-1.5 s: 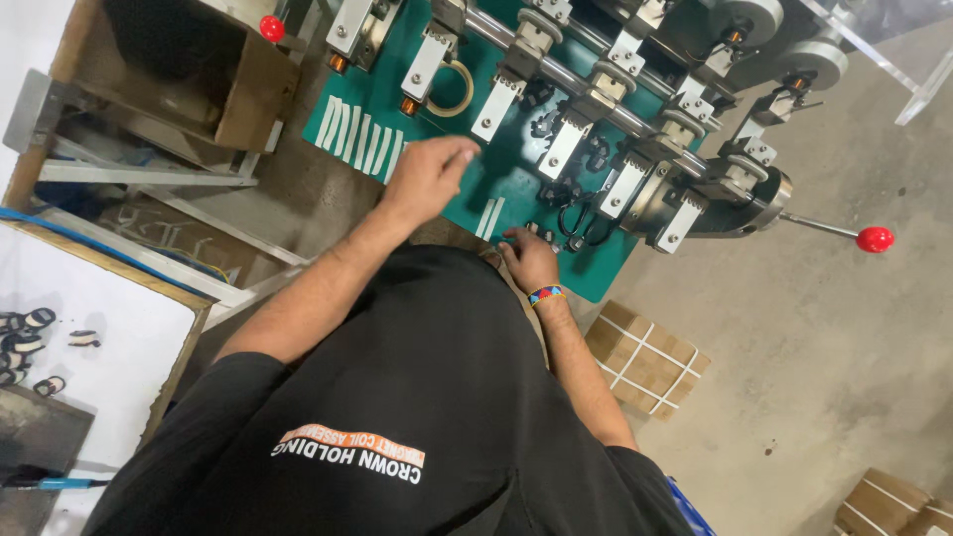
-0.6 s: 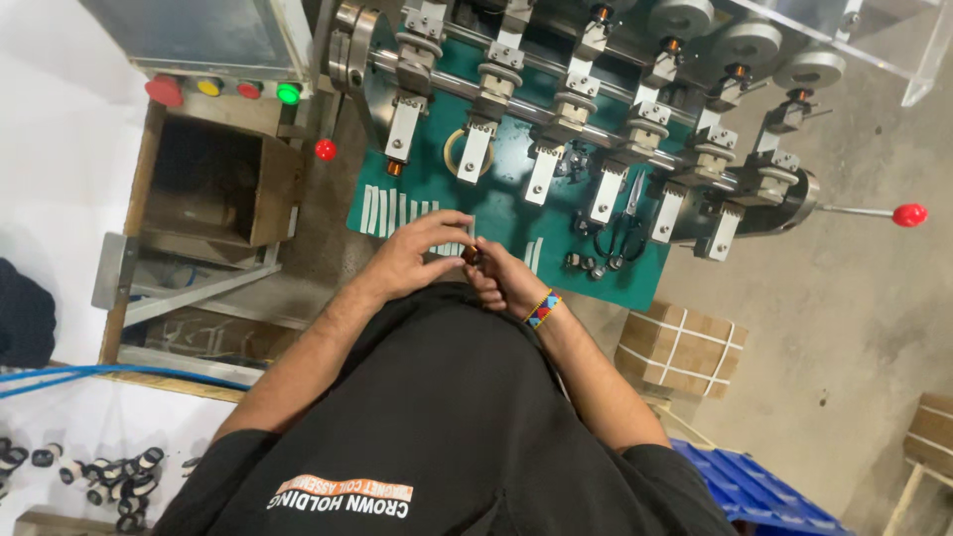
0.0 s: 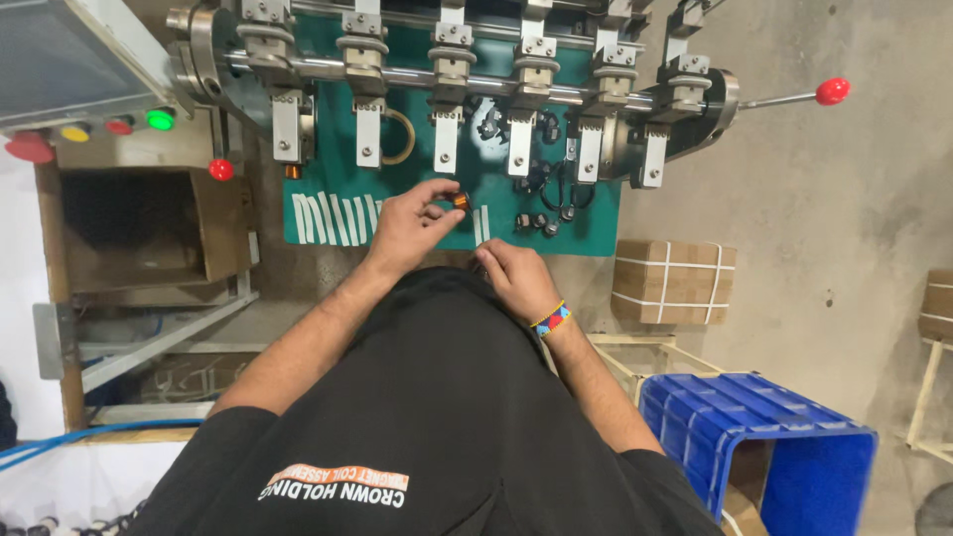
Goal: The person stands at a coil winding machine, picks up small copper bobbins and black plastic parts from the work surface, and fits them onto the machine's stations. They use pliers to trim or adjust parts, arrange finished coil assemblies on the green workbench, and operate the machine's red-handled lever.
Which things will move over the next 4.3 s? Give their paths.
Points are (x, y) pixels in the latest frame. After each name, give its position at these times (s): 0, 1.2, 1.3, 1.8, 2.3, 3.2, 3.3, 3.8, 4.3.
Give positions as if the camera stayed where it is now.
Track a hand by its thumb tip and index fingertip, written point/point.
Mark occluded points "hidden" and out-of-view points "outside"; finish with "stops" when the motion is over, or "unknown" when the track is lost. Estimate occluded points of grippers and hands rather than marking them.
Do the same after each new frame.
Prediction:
copper coil bobbin: (460, 199) (442, 245) (436, 244) (470, 239) (498, 233) (506, 246) (502, 250) hidden hidden
copper coil bobbin: (293, 171) (293, 171) (293, 171) (293, 171) (293, 171) (293, 171) (293, 171) (293, 171) (328, 224)
white tape strip: (485, 222) (488, 226) (490, 225) (471, 262) (498, 238) hidden hidden hidden hidden
left hand: (456, 218)/(457, 190) (448, 261)/(432, 235) (443, 259)/(424, 229) (458, 252)/(466, 225) (486, 240)/(492, 226) (510, 254)/(489, 213) (511, 262)/(497, 234) (336, 157)/(340, 155) (334, 238)/(342, 232)
right hand: (480, 249)/(479, 255) (479, 204)/(481, 199) (482, 226)/(482, 221) (471, 246)/(471, 220) (520, 244)/(518, 240) (519, 265)/(512, 235) (512, 258)/(508, 244) (484, 224)/(488, 209) (313, 158)/(305, 174)

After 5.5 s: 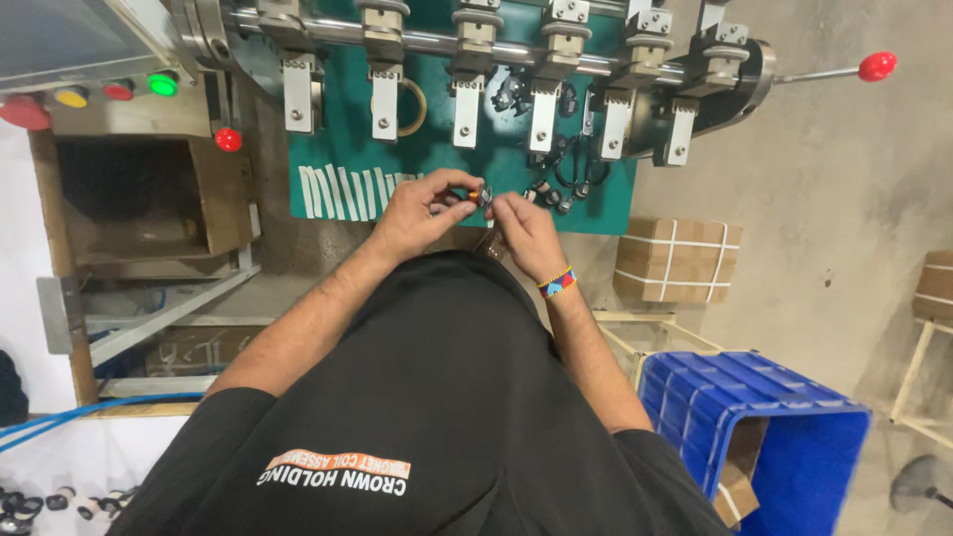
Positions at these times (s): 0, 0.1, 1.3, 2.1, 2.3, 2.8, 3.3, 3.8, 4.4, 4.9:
copper coil bobbin: (478, 195) (491, 189) (447, 211) (486, 202) (493, 193) (552, 224) (566, 249) (548, 224) hidden hidden
white tape strip: (490, 216) (490, 216) (480, 211) (498, 217) (509, 207) (555, 224) (572, 248) hidden hidden hidden
bunch of black plastic bobbins: (511, 95) (511, 95) (511, 95) (511, 95) (511, 95) (511, 95) hidden hidden hidden (514, 76)
left hand: (469, 210)/(475, 187) (486, 201)/(485, 178) (455, 225)/(441, 194) (487, 216)/(489, 188) (498, 202)/(499, 179) (544, 224)/(555, 215) (575, 263)/(585, 207) (524, 206)/(514, 159) (522, 81)/(527, 35) (537, 123)/(540, 88)
right hand: (494, 202)/(486, 216) (490, 228)/(481, 247) (478, 198)/(480, 197) (504, 241)/(495, 247) (528, 229)/(519, 233) (571, 223)/(570, 212) (580, 242)/(578, 235) (547, 230)/(554, 213) (548, 268)/(558, 257) (549, 310)/(553, 307)

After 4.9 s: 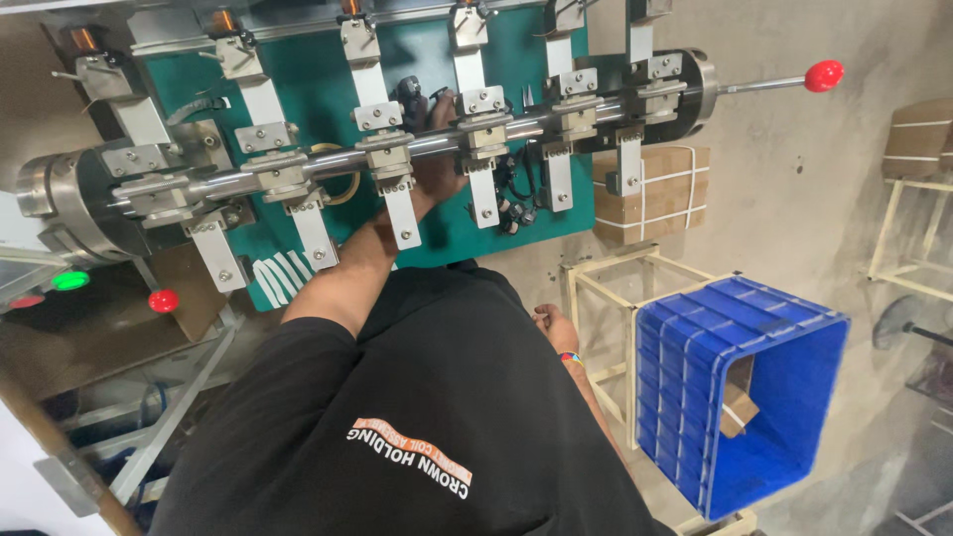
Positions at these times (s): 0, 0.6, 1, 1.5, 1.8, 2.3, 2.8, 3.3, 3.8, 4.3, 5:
bunch of black plastic bobbins: (441, 107) (487, 173) (423, 192) (403, 180) (391, 165) (456, 255) (491, 271) (497, 262) (484, 273) (484, 267) (472, 276)
black plastic bobbin: hidden hidden hidden hidden hidden hidden hidden (572, 251) (602, 186) (617, 189) (617, 189)
black plastic bobbin: hidden hidden hidden hidden hidden hidden hidden hidden hidden (546, 272) (532, 242)
left hand: (478, 156)/(473, 119) (497, 178)/(516, 148) (450, 234)/(451, 196) (453, 213)/(445, 190) (452, 180)/(435, 161) (491, 244)/(506, 247) (533, 253)/(545, 263) (545, 252)/(560, 263) (533, 278)/(532, 257) (527, 250)/(536, 262) (508, 265)/(515, 273)
right hand: (536, 316)/(538, 309) (534, 320)/(535, 314) (535, 312)/(535, 306) (542, 296)/(542, 293) (547, 287)/(547, 283) (541, 266)/(536, 250) (562, 284)/(567, 272) (574, 247)/(562, 234) (612, 180)/(596, 176) (555, 268)/(546, 244) (534, 250)/(526, 233)

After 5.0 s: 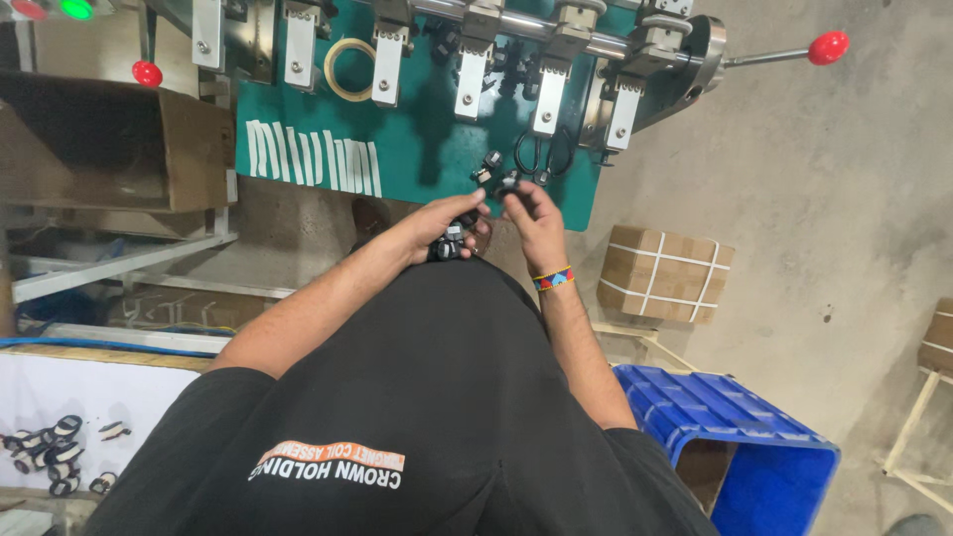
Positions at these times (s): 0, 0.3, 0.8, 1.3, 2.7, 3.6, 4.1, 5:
bunch of black plastic bobbins: (450, 241) (450, 237) (449, 192) (444, 190) (354, 200) (322, 165) (325, 167) (303, 179)
black plastic bobbin: (508, 185) (534, 145) (528, 148) (453, 184) (537, 142) stops
black plastic bobbin: hidden hidden hidden hidden (417, 151) (505, 143) stops
left hand: (477, 198)/(482, 214) (473, 209)/(482, 205) (467, 201)/(461, 179) (453, 202)/(455, 161) (363, 154)/(372, 171) (335, 155)/(348, 152) (330, 159)/(345, 169) (308, 123)/(340, 134)
right hand: (509, 200)/(509, 186) (537, 152)/(537, 144) (534, 150)/(525, 151) (462, 190)/(456, 185) (418, 149)/(411, 148) (416, 135)/(398, 136) (418, 131)/(401, 131) (347, 148)/(347, 142)

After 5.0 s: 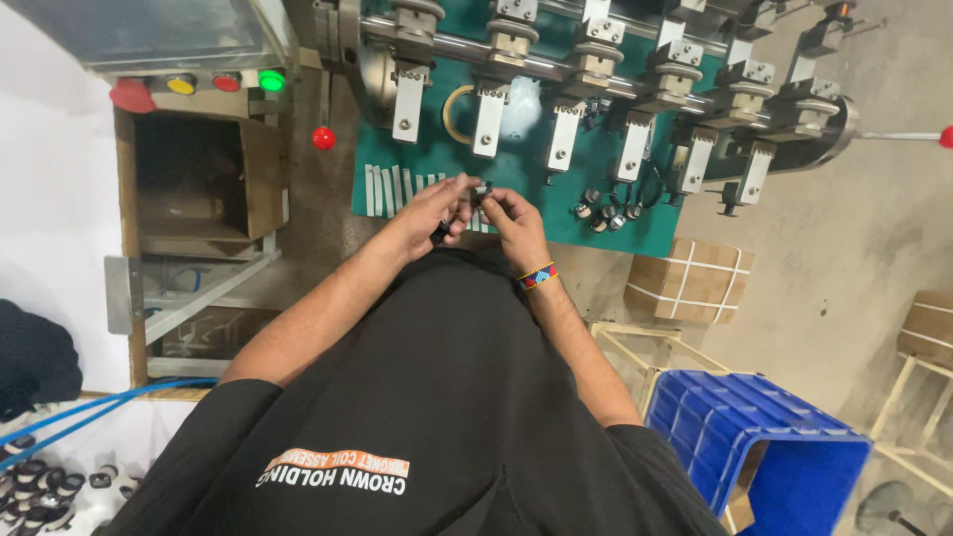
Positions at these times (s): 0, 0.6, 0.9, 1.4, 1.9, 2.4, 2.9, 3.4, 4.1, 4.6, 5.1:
bunch of black plastic bobbins: (444, 228) (428, 207) hidden hidden hidden hidden hidden hidden hidden hidden hidden
black plastic bobbin: (481, 191) (487, 161) stops
black plastic bobbin: hidden hidden (433, 185) (425, 160) (409, 156) (412, 144) stops
bunch of taped coils: (603, 211) (603, 211) (603, 211) (603, 211) (603, 211) (603, 211) (603, 211) (595, 208) (592, 202) (593, 199) (596, 194)
left hand: (456, 179)/(474, 184) (440, 214)/(442, 189) (434, 203)/(429, 177) (410, 190)/(394, 163) (388, 177)/(390, 163) (402, 183)/(404, 173) (418, 260)/(406, 256) (452, 281)/(439, 281) (471, 300)/(461, 303) stops
right hand: (487, 199)/(481, 192) (491, 164)/(480, 166) (459, 191)/(442, 191) (423, 166)/(422, 164) (418, 151)/(412, 156) (412, 177)/(409, 170) (589, 218)/(625, 191) (575, 227)/(603, 185) (588, 222)/(588, 203) (592, 227)/(591, 200) (597, 217)/(594, 191)

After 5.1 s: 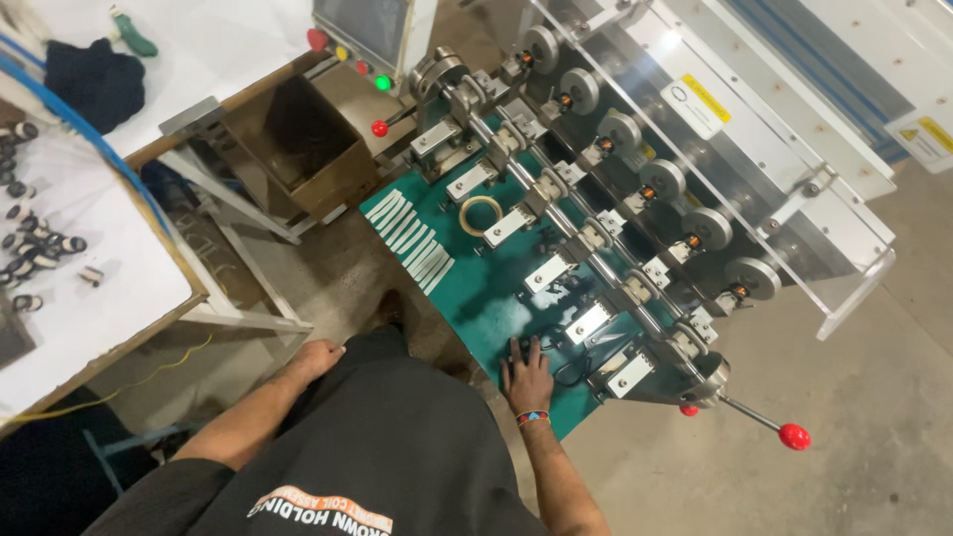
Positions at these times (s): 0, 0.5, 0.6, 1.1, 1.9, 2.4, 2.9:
bunch of taped coils: (521, 354) (523, 344) (526, 341) (434, 307) (106, 275) (71, 256) (71, 256)
left hand: (356, 344)/(348, 345) (343, 346)/(331, 345) (334, 344)/(322, 344) (272, 356)/(264, 361) (189, 369)/(207, 378) (271, 342)/(269, 341) (342, 307)/(340, 306)
right hand: (504, 362)/(516, 340) (508, 336)/(518, 326) (514, 323)/(517, 319) (416, 285)/(414, 283) (73, 287)/(63, 244) (444, 376)/(453, 376) (446, 297)/(459, 284)

